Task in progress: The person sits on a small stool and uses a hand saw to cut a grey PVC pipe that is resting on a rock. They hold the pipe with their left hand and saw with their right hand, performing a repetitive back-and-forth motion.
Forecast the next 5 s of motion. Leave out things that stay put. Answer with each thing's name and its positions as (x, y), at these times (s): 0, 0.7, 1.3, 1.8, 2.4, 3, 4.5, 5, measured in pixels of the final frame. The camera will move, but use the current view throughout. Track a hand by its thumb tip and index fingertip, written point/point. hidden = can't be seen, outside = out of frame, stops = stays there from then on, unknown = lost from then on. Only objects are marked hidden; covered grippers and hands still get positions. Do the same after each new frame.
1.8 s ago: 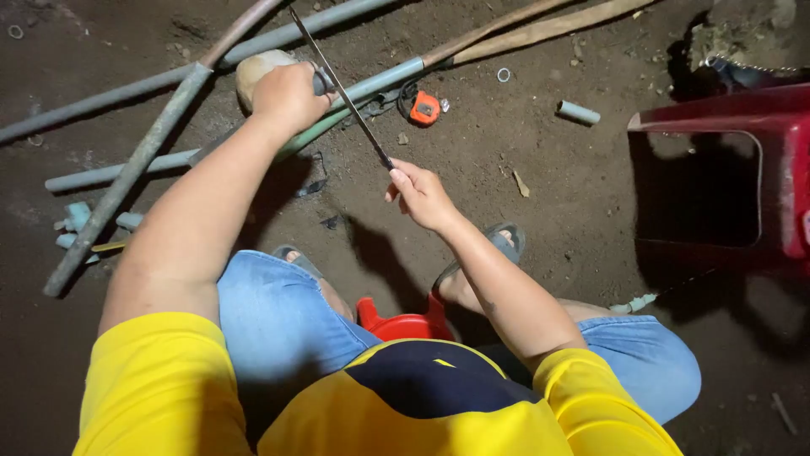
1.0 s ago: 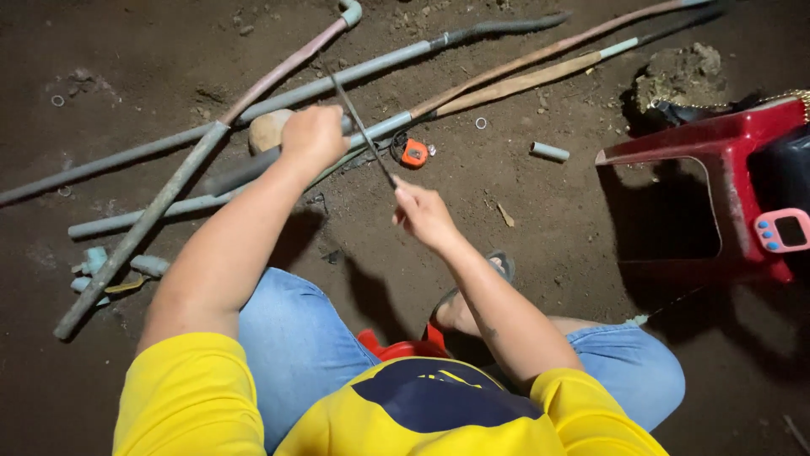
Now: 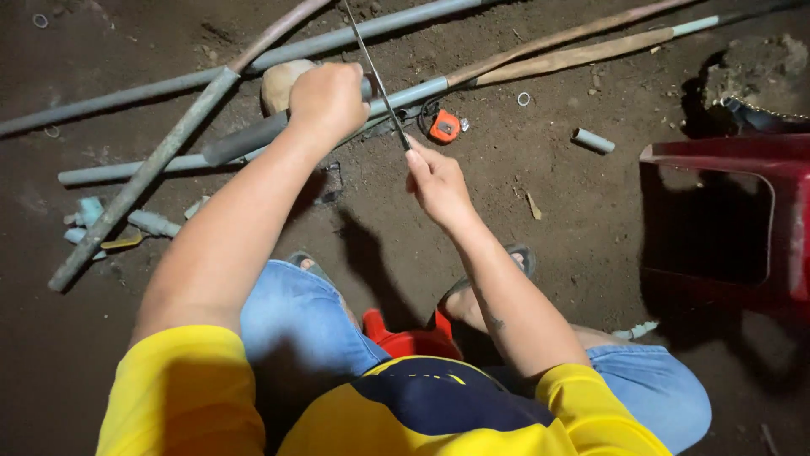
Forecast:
hand saw with narrow blade: (382, 91) (407, 109) (438, 98) (459, 87) (435, 149) (464, 195) (399, 131) (422, 126)
short dark grey PVC pipe: (283, 123) (307, 93) (325, 88) (343, 120) (287, 149) (311, 167) (273, 137) (297, 130)
left hand: (357, 106)/(351, 97) (364, 78)/(363, 68) (401, 77)/(390, 70) (422, 114)/(419, 107) (378, 127)/(369, 112) (394, 146)/(393, 130) (359, 111)/(352, 99) (380, 125)/(378, 115)
right hand: (411, 153)/(402, 136) (420, 185)/(428, 156) (463, 220)/(462, 158) (470, 211)/(476, 147) (457, 280)/(454, 214) (474, 300)/(481, 240) (447, 268)/(433, 199) (449, 258)/(447, 193)

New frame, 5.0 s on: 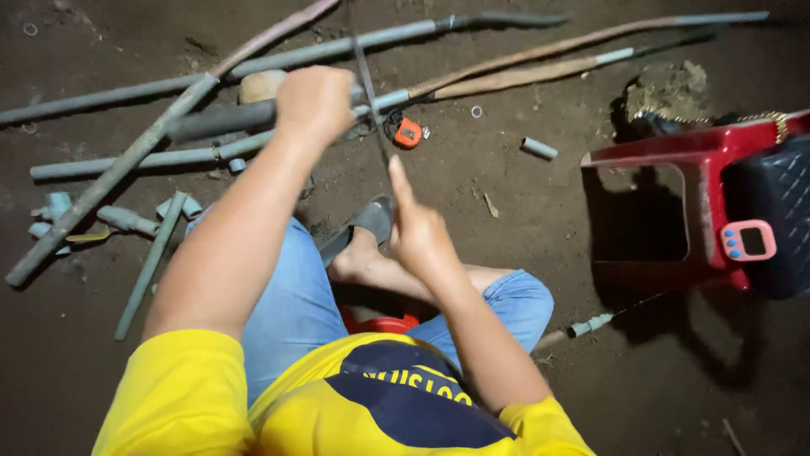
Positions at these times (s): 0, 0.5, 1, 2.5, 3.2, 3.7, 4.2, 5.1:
hand saw with narrow blade: (372, 101) (391, 82) (369, 117) (401, 119) (380, 114) (390, 73) (389, 93) (391, 102)
short dark grey PVC pipe: (266, 113) (292, 111) (256, 110) (284, 115) (270, 113) (294, 120) (277, 111) (282, 113)
left hand: (340, 111)/(339, 103) (354, 114)/(360, 109) (330, 100)/(325, 93) (373, 119)/(357, 106) (344, 105)/(349, 94) (366, 121)/(366, 112) (353, 105)/(350, 98) (356, 107)/(352, 95)
right hand: (401, 222)/(396, 159) (407, 201)/(408, 137) (412, 247)/(400, 181) (418, 233)/(423, 196) (412, 233)/(406, 173) (411, 194)/(410, 134) (411, 208)/(409, 148) (409, 216)/(414, 160)

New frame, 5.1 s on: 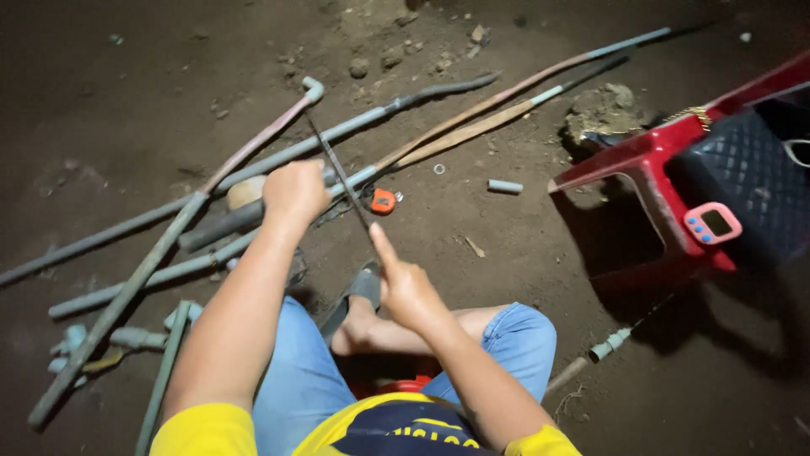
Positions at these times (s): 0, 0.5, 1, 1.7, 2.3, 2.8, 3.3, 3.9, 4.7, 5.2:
hand saw with narrow blade: (344, 181) (351, 160) (344, 188) (340, 171) (350, 179) (336, 180) (341, 191) (346, 191) (349, 195) (356, 191)
short dark grey PVC pipe: (258, 212) (280, 208) (253, 204) (245, 205) (261, 211) (248, 205) (251, 208) (265, 205) (260, 202) (269, 211)
left hand: (321, 191)/(316, 183) (345, 198)/(342, 191) (319, 184)/(311, 178) (315, 184)/(309, 177) (326, 200)/(320, 193) (312, 185)/(306, 182) (310, 189)/(308, 187) (318, 182)/(312, 181) (311, 181)/(306, 177) (320, 182)/(317, 179)
right hand: (383, 274)/(376, 224) (386, 261)/(376, 210) (387, 280)/(377, 231) (385, 270)/(366, 212) (380, 275)/(370, 217) (379, 281)/(368, 229) (387, 292)/(371, 238) (382, 275)/(382, 245) (394, 277)/(387, 253) (401, 264)/(395, 240)

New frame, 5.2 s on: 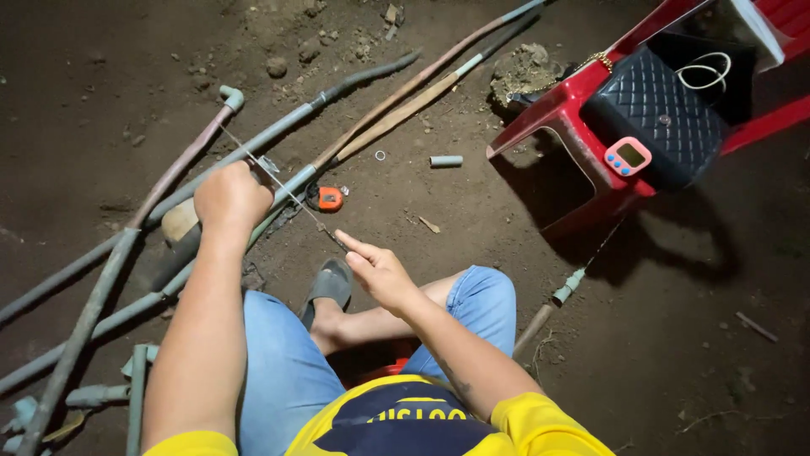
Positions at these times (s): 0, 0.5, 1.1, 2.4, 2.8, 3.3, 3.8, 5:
hand saw with narrow blade: (289, 191) (310, 195) (269, 211) (287, 194) (276, 214) (284, 215) (286, 208) (273, 204)
short dark grey PVC pipe: (202, 231) (230, 225) (170, 244) (184, 243) (184, 246) (184, 247) (193, 245) (186, 246)
left hand: (251, 190)/(248, 188) (289, 205)/(285, 196) (230, 211)/(222, 207) (242, 210)/(237, 204) (238, 212)/(236, 210) (231, 208)/(232, 205) (259, 212)/(252, 208) (241, 212)/(238, 206)
right hand: (351, 254)/(340, 233) (353, 251)/(343, 231) (322, 265)/(311, 245) (347, 271)/(336, 248) (338, 278)/(327, 257) (347, 277)/(337, 252) (336, 263)/(325, 242) (335, 271)/(323, 252)

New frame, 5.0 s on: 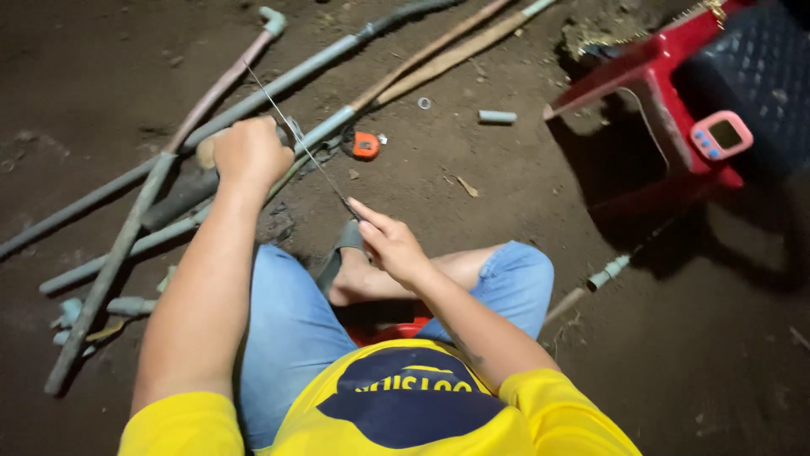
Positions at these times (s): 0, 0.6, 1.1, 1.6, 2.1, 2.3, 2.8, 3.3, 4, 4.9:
hand saw with narrow blade: (305, 146) (311, 142) (311, 161) (320, 156) (324, 154) (325, 162) (323, 154) (314, 158) (320, 160) (307, 146)
left hand: (272, 150)/(270, 143) (281, 156)/(281, 149) (266, 152)/(265, 144) (288, 155)/(284, 146) (294, 149)/(288, 142) (291, 152)/(285, 145) (294, 152)/(288, 136) (279, 150)/(273, 145) stops

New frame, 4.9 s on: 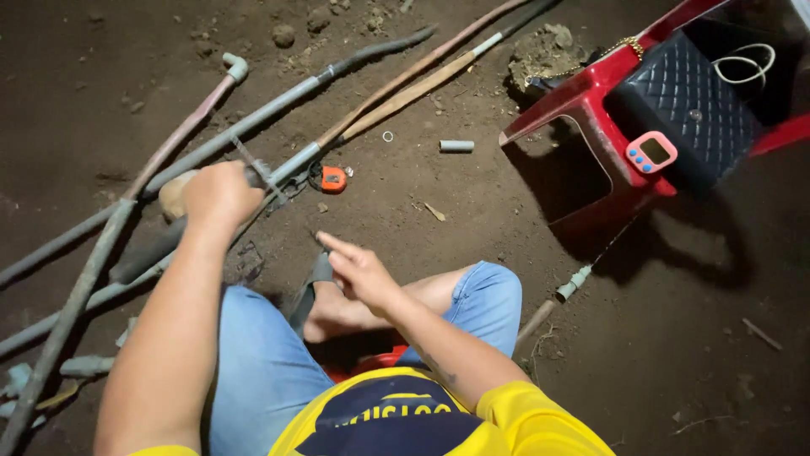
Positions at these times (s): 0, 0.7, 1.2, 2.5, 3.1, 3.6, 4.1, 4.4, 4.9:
hand saw with narrow blade: (276, 190) (269, 188) (284, 208) (276, 179) (259, 164) (257, 160) (262, 184) (261, 165) (256, 185)
short dark grey PVC pipe: (185, 228) (181, 233) (176, 230) (198, 227) (200, 230) (197, 232) (173, 235) (194, 229) (168, 235)
left hand: (253, 194)/(242, 186) (251, 203)/(242, 194) (237, 196)/(231, 190) (265, 201)/(255, 192) (266, 202)/(259, 194) (266, 205)/(260, 197) (240, 193)/(229, 190) (264, 200)/(258, 194) (232, 201)/(225, 194)
right hand: (333, 254)/(323, 235) (327, 257)/(317, 238) (343, 270)/(332, 251) (330, 253)/(320, 224) (329, 252)/(305, 208) (324, 252)/(296, 204) (334, 266)/(307, 223) (330, 257)/(303, 209) (334, 271)/(307, 229)

